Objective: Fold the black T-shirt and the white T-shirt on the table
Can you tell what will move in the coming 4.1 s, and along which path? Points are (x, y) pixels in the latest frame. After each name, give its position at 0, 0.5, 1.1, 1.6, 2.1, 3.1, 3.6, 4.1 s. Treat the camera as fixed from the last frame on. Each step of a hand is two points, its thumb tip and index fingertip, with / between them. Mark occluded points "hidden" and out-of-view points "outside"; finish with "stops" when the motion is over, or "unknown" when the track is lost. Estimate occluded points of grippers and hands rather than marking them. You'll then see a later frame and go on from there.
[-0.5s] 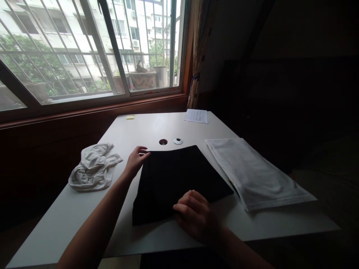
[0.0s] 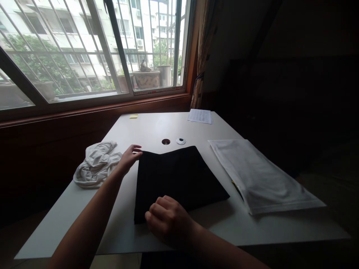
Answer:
left hand: (144, 152)/(142, 148) (158, 162)/(162, 154) (174, 164)/(176, 152) (199, 161)/(203, 152) (199, 153)/(201, 144) (177, 153)/(178, 143) (157, 161)/(156, 157) (155, 181)/(151, 182)
right hand: (149, 218)/(150, 220) (184, 183)/(178, 173) (197, 191)/(195, 174) (200, 198)/(198, 180) (201, 201)/(200, 180) (201, 201)/(199, 180) (190, 208)/(190, 208) (216, 176)/(210, 176)

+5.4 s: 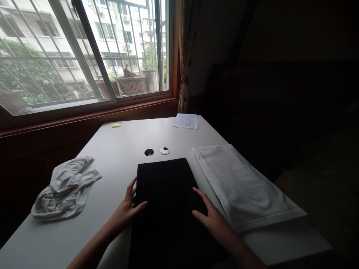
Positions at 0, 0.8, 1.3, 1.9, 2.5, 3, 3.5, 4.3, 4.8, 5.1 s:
black T-shirt: (168, 209) (228, 186) (281, 148) (241, 181) (243, 183) (243, 182) (244, 180) (244, 183) (241, 183) (239, 183)
left hand: (147, 200)/(136, 176) (200, 175)/(182, 144) (247, 141)/(229, 109) unknown
right hand: (196, 209)/(195, 188) (255, 173)/(251, 154) (313, 139)/(320, 119) (267, 180)/(262, 168) (271, 188)/(266, 179) (266, 174)/(264, 163) (273, 181)/(271, 171) (281, 191)/(280, 182) (230, 169)/(226, 160) (222, 172)/(218, 161)

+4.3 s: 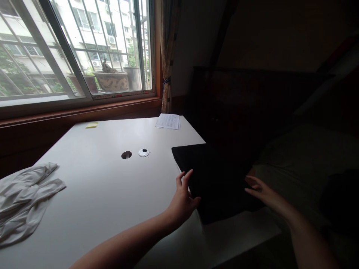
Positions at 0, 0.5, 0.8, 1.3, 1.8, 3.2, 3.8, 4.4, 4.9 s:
white T-shirt: (25, 203) (25, 203) (25, 203) (25, 203) (25, 203) (8, 209) (131, 189) (119, 210) (108, 216)
left hand: (199, 200)/(192, 172) (191, 165)/(191, 156) (184, 165)/(183, 154) (184, 165)/(182, 154) (179, 162)/(178, 152) (46, 196)/(30, 188) (104, 201)/(110, 185) (108, 203)/(110, 201) (82, 190)/(84, 189)
right hand: (246, 186)/(246, 177) (205, 168)/(202, 160) (198, 172)/(195, 161) (204, 153)/(204, 148) (204, 166)/(203, 156) (133, 212)/(127, 199) (143, 196)/(142, 180) (142, 192)/(141, 193) (156, 181)/(158, 177)

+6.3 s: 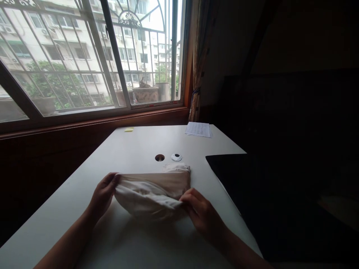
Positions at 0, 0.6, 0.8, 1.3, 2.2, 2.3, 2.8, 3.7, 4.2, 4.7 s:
white T-shirt: (154, 194) (174, 203) (173, 216) (167, 217) (168, 215) (168, 214) (167, 215) (165, 217) (172, 212) (167, 200)
left hand: (120, 177)/(121, 178) (121, 179)/(124, 169) (135, 197)/(142, 187) (140, 206)/(148, 198) (138, 201)/(145, 200) (138, 200)/(145, 200) (138, 199)/(146, 199) (151, 207)/(157, 204) (132, 186)/(133, 184) (124, 180)/(116, 171)
right hand: (187, 205)/(181, 206) (213, 189)/(211, 185) (205, 190)/(200, 191) (179, 208)/(183, 187) (180, 213)/(176, 209) (180, 214)/(177, 211) (181, 217)/(176, 215) (181, 212)/(179, 213) (198, 198)/(197, 202) (209, 182)/(204, 178)

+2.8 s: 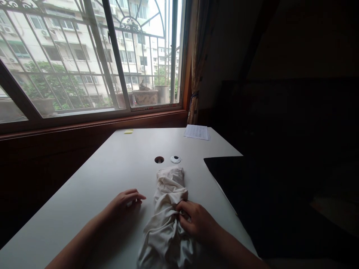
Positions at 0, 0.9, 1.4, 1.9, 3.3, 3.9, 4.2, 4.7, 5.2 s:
white T-shirt: (167, 216) (165, 218) (172, 212) (167, 201) (162, 197) (159, 189) (167, 191) (163, 224) (140, 211)
left hand: (138, 201)/(146, 200) (151, 208)/(157, 205) (133, 187)/(134, 186) (125, 182)/(118, 173) (92, 169)/(92, 162) (136, 210)/(142, 206) (138, 201)/(146, 200) (124, 190)/(131, 190) (90, 178)/(98, 176)
right hand: (180, 218)/(176, 216) (181, 213)/(179, 214) (197, 199)/(195, 203) (207, 184)/(202, 180) unknown

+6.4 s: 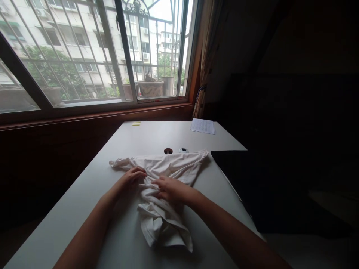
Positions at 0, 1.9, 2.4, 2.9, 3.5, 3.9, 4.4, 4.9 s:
white T-shirt: (164, 191) (178, 231) (169, 227) (167, 226) (173, 212) (178, 209) (166, 206) (159, 211)
right hand: (159, 197)/(151, 185) (258, 237)/(237, 225) (197, 181)/(196, 177) (188, 172)/(189, 175) (191, 151)/(191, 152) (192, 149)/(192, 149) (183, 148)/(184, 147) (195, 170)/(198, 166)

